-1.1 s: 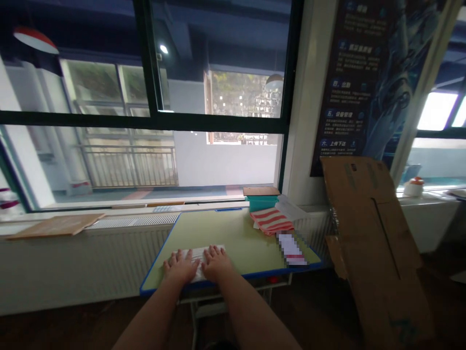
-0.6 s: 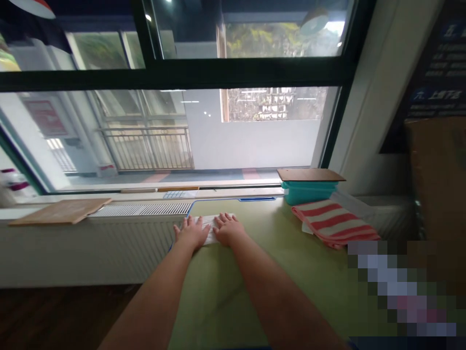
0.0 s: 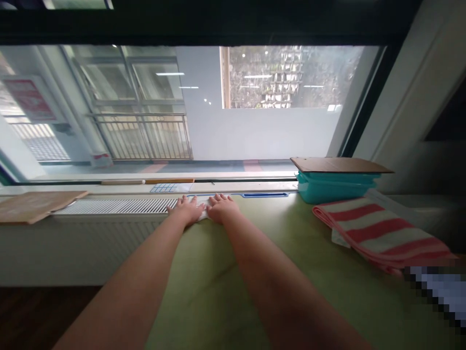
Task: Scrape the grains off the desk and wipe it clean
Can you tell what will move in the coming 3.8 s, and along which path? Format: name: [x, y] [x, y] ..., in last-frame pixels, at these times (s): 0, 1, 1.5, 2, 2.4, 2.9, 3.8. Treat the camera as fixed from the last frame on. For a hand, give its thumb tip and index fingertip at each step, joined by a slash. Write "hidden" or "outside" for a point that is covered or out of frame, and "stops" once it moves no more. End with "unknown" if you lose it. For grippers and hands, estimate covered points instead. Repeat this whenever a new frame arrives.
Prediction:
white paper wipe: [204, 209] [205, 265] [251, 294] [283, 266] [275, 261] [282, 245] [298, 240]
red and white striped towel: [379, 232] [379, 232] [379, 232] [371, 234] [353, 214] [400, 236] [400, 236]
left hand: [204, 202]/[195, 196] [209, 264]/[192, 243] [254, 295]/[229, 262] [294, 253]/[262, 245] [289, 260]/[272, 256] [273, 239]/[274, 240] unknown
right hand: [205, 205]/[210, 197] [211, 272]/[218, 242] unknown

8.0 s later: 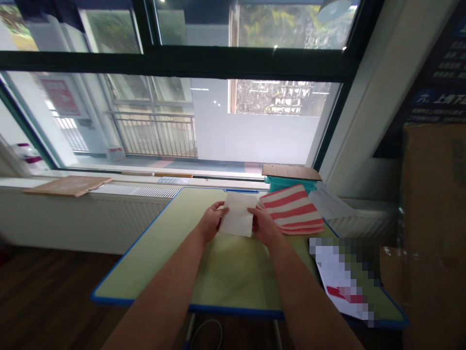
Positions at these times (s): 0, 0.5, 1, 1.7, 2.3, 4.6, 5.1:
white paper wipe: [237, 215] [234, 213] [231, 207] [236, 209] [238, 218] hidden [295, 212]
red and white striped towel: [291, 211] [291, 211] [291, 211] [291, 211] [291, 211] [289, 245] [243, 263]
right hand: [246, 210]/[248, 209] [247, 218]/[248, 199] [242, 225]/[240, 197] [243, 210]/[242, 211] [245, 213]/[245, 221] unknown

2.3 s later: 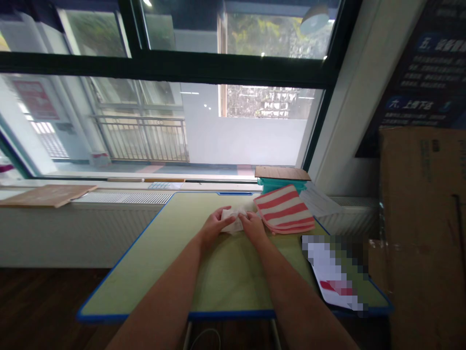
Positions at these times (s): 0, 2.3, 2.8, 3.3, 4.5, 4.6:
white paper wipe: [233, 221] hidden [288, 211] stops
red and white striped towel: [284, 211] [283, 243] [240, 265] [212, 279] [224, 215] [225, 210]
left hand: [236, 218]/[232, 209] [237, 270]/[238, 228] unknown
right hand: [239, 215]/[240, 223] [461, 169]/[371, 177] unknown

